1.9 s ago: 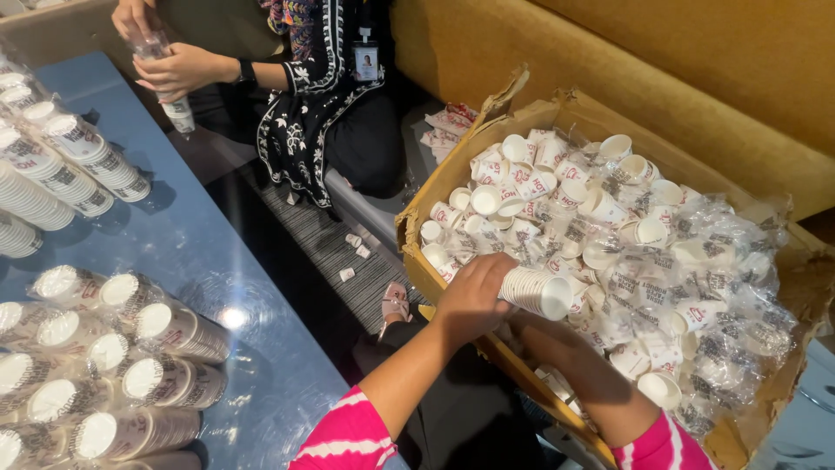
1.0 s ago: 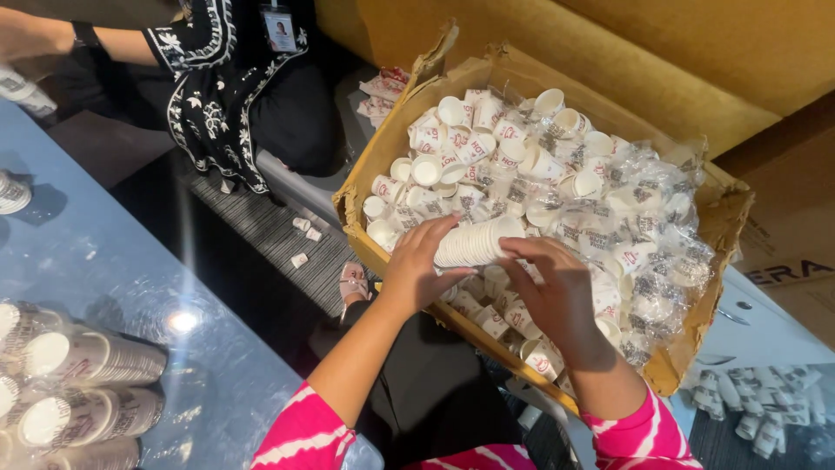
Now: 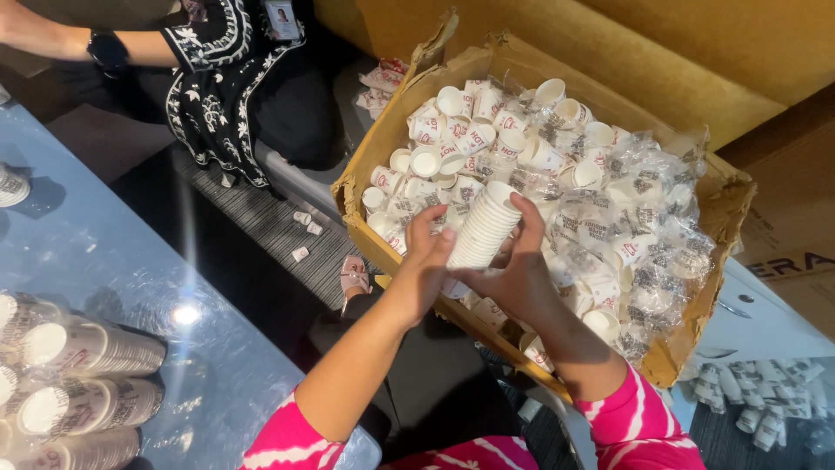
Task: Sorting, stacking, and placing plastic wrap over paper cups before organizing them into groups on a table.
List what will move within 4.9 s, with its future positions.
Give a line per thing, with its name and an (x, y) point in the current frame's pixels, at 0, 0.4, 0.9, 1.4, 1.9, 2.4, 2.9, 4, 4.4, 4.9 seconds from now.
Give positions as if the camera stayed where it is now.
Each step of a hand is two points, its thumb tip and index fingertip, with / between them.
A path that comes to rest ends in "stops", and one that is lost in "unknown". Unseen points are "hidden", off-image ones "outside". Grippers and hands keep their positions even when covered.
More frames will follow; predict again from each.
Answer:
tall stack of white paper cups: (483, 228) (514, 219) (514, 225) (491, 212) (131, 395) (97, 456) (145, 449) (160, 466) outside outside
clear plastic sleeve: hidden (421, 217) (407, 221) (262, 406) outside outside outside outside outside outside
left hand: (459, 237)/(448, 207) (409, 230)/(386, 210) (379, 231)/(377, 206) (208, 435)/(196, 419) outside/(136, 466) outside outside outside outside outside
right hand: (461, 272)/(518, 197) (491, 245)/(567, 180) (496, 249)/(582, 185) (470, 256)/(559, 180) (111, 457)/(181, 262) outside/(146, 357) outside/(151, 434) (228, 460)/(185, 436) outside outside

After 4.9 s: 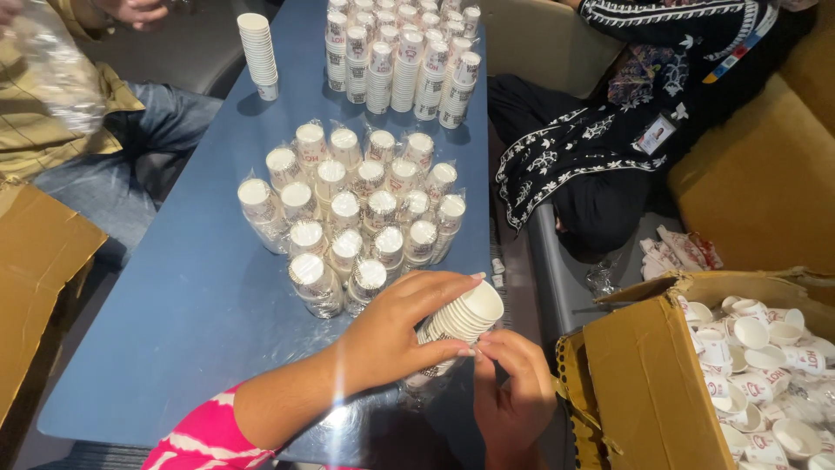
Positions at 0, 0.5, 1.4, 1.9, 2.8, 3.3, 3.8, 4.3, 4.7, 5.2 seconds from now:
tall stack of white paper cups: (457, 322) (451, 331) (461, 361) (438, 366) (431, 370) (426, 379) (471, 355) (424, 294) (472, 271) (451, 173)
clear plastic sleeve: (431, 371) (450, 347) (467, 362) (438, 362) (431, 370) (426, 379) (471, 355) (424, 294) (472, 271) (451, 173)
left hand: (467, 357)/(476, 279) (462, 365)/(469, 309) (472, 400)/(463, 347) (440, 318)/(424, 325) (441, 294)/(443, 291) (443, 294)/(443, 293) (446, 388)/(464, 330) (435, 325)/(409, 272) (418, 348)/(413, 303) (424, 351)/(428, 335)
right hand: (481, 348)/(488, 342) (483, 350)/(492, 348) (505, 344)/(513, 342) (458, 356)/(481, 331) (481, 303)/(486, 295) (470, 307)/(458, 301) (491, 295)/(474, 293) (452, 313)/(444, 276) (453, 295)/(471, 264) (438, 202)/(463, 178)

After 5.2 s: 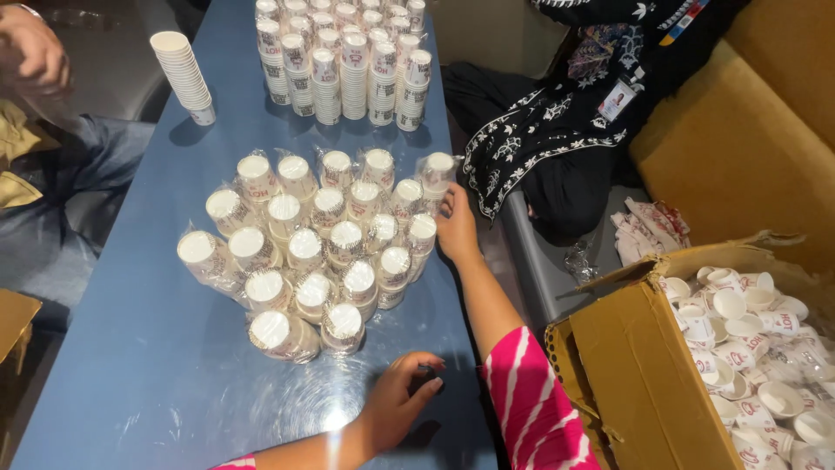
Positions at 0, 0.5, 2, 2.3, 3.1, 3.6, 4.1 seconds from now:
tall stack of white paper cups: (434, 180) (412, 176) (456, 188) stops
clear plastic sleeve: (434, 180) (412, 176) (456, 188) stops
short stack of white paper cups: hidden hidden hidden (661, 334) (696, 339) (700, 349) (680, 313)
left hand: (435, 382)/(437, 363) (442, 378)/(442, 360) (703, 339)/(719, 320) (663, 343)/(663, 316) (686, 338)/(708, 324) (689, 347)/(689, 337) (680, 343)/(684, 310)
right hand: (424, 212)/(447, 182) (402, 222)/(413, 185) (658, 363)/(672, 347) (657, 368)/(678, 343) (642, 369)/(661, 367) (669, 368)/(737, 349) (671, 368)/(716, 345)

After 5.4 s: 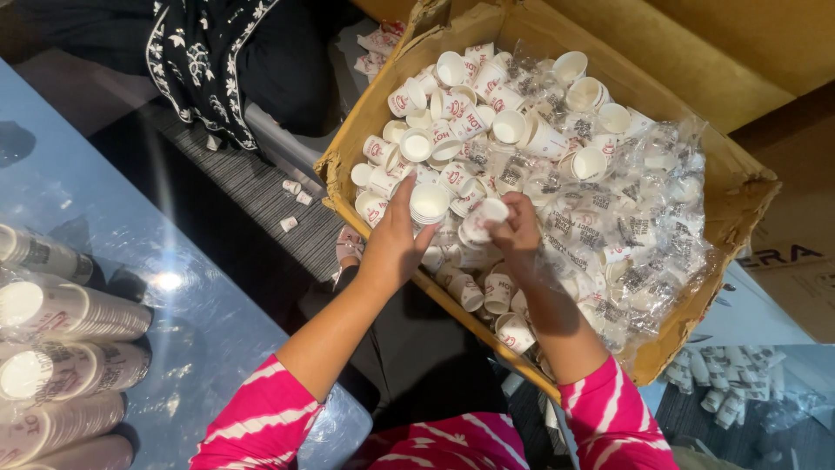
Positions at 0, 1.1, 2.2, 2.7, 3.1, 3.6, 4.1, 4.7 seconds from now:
short stack of white paper cups: (429, 204) (455, 233) (454, 224) (455, 227) (456, 225) (455, 226) (450, 220) (453, 230)
left hand: (436, 231)/(412, 178) (438, 257)/(457, 208) (443, 252)/(452, 197) (443, 254)/(460, 208) (444, 254)/(455, 203) (442, 253)/(457, 204) (442, 250)/(447, 198) (443, 262)/(456, 202)
right hand: (484, 226)/(490, 203) (465, 254)/(469, 240) (507, 220)/(516, 215) (475, 235)/(477, 215) (474, 281)/(476, 271) (459, 285)/(456, 256) (480, 272)/(480, 250) (482, 239)/(487, 219)

